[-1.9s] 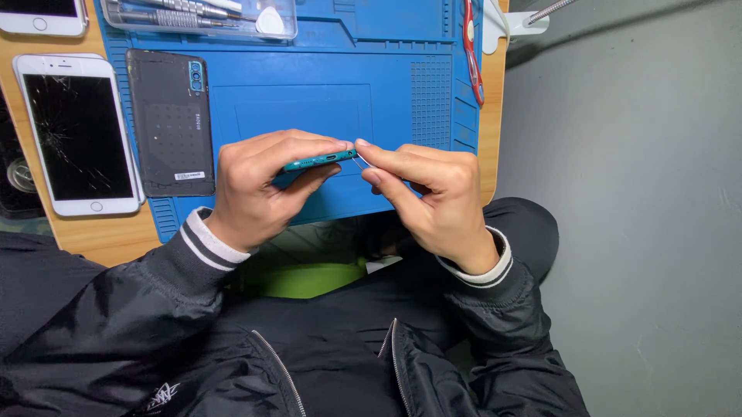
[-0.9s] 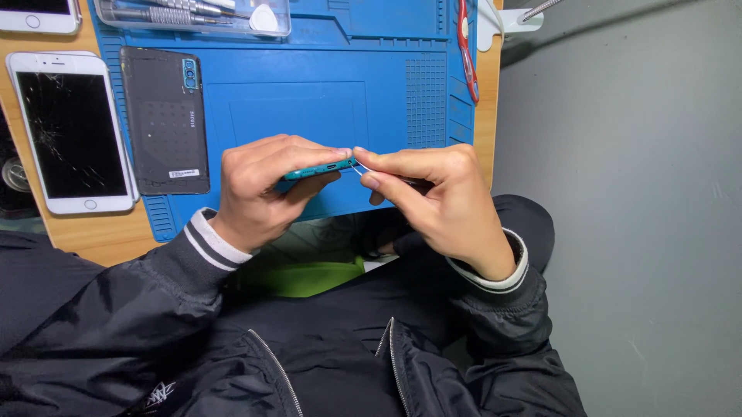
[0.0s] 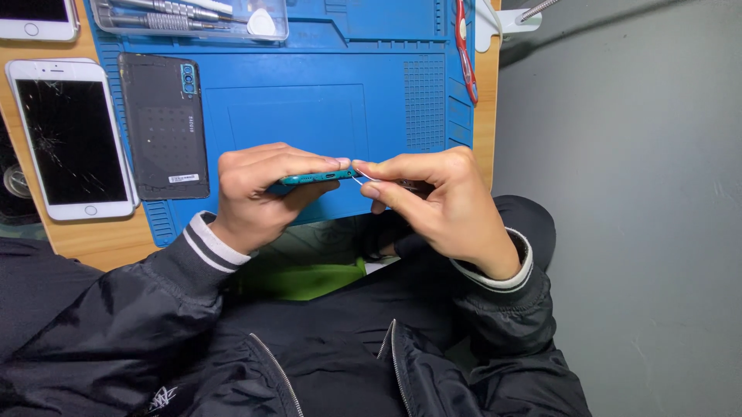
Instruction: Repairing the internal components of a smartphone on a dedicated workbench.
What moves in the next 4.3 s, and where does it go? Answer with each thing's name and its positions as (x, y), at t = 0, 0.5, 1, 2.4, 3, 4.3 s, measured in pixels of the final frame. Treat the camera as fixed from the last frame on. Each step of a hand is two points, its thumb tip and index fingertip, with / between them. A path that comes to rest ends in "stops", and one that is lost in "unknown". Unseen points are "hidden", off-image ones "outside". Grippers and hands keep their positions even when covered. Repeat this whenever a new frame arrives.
teal opened smartphone: (318, 177) (318, 178) (317, 179) (320, 182) (293, 151) (288, 134)
curved metal tweezers: (387, 183) (384, 184) (382, 185) (385, 185) (417, 99) hidden
left hand: (341, 177)/(341, 171) (344, 178)/(342, 174) (343, 179)/(342, 175) (341, 184)/(343, 176) (317, 150)/(312, 140) (303, 138)/(302, 130)
right hand: (364, 187)/(349, 175) (359, 186)/(351, 179) (358, 185)/(352, 181) (362, 191)/(352, 180) (400, 93)/(409, 97) (256, 28)/(273, 5)

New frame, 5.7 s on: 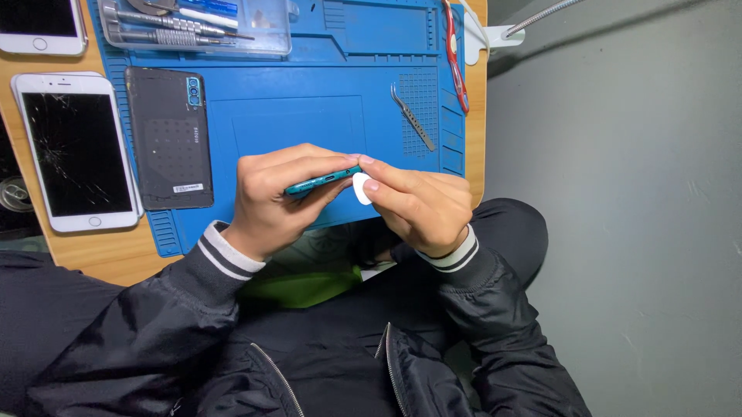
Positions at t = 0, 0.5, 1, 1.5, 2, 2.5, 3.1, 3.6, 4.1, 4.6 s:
teal opened smartphone: (323, 181) (323, 184) (329, 192) (333, 190) (339, 187) (304, 168) (272, 139) (280, 144) (300, 130) (318, 146)
curved metal tweezers: (414, 120) (414, 120) (414, 120) (414, 120) (414, 120) (414, 120) (414, 120) (414, 120) (414, 120) (398, 87)
white plastic pry pick: (362, 188) (360, 192) (361, 198) (356, 198) (358, 196) (402, 136) (372, 116) outside outside outside
left hand: (351, 172)/(357, 170) (350, 175)/(358, 172) (352, 178)/(361, 180) (352, 177)/(365, 175) (352, 175)/(368, 172) (340, 161)/(343, 151) (269, 107)/(291, 103) (302, 128)/(303, 116) (310, 147)/(322, 151) (342, 176)/(338, 184)
right hand: (375, 181)/(363, 185) (377, 192)/(363, 188) (375, 197)/(363, 193) (372, 206)/(358, 192) (376, 194)/(361, 187) (397, 135)/(395, 136) (371, 118)/(368, 107) outside (388, 24)/(395, 40) (398, 97)/(400, 96)

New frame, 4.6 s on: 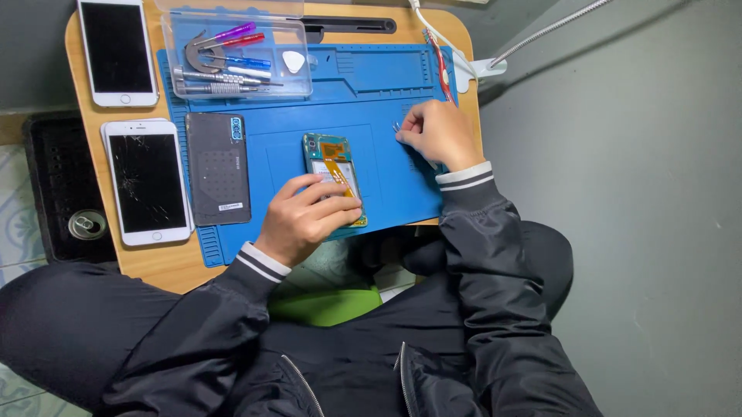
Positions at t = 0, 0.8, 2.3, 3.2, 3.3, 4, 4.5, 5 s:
teal opened smartphone: (334, 182) (331, 184) (315, 188) stops
curved metal tweezers: (399, 130) (399, 150) (377, 173) stops
left hand: (356, 206)/(353, 214) (348, 234)/(345, 220) (311, 233)/(304, 175) (315, 237)/(303, 176) (318, 236)/(303, 174) (323, 225)/(297, 173) (325, 240)/(299, 178) (339, 221)/(300, 183)
right hand: (404, 135)/(406, 134) (401, 160)/(405, 158) (343, 198)/(345, 186) (317, 199)/(336, 173) (317, 200)/(335, 173) (316, 193)/(329, 165) (316, 228)/(331, 171) (325, 248)/(335, 173)

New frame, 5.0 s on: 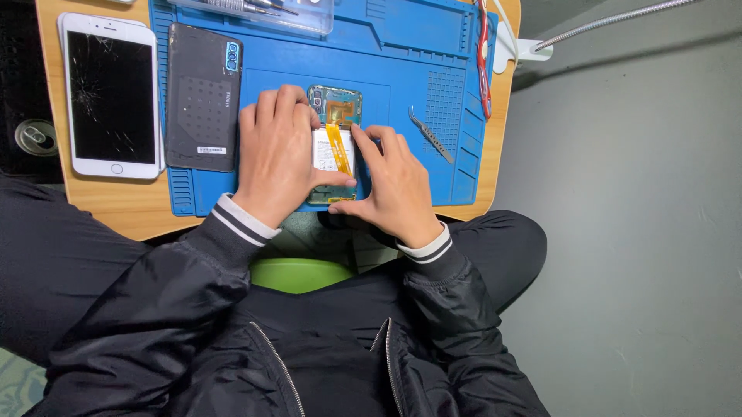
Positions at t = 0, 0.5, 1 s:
left hand: (348, 182)/(314, 132) (330, 150)/(312, 111) (327, 118)/(318, 86)
right hand: (329, 209)/(354, 128) (329, 212)/(351, 131) (395, 129)/(411, 109)

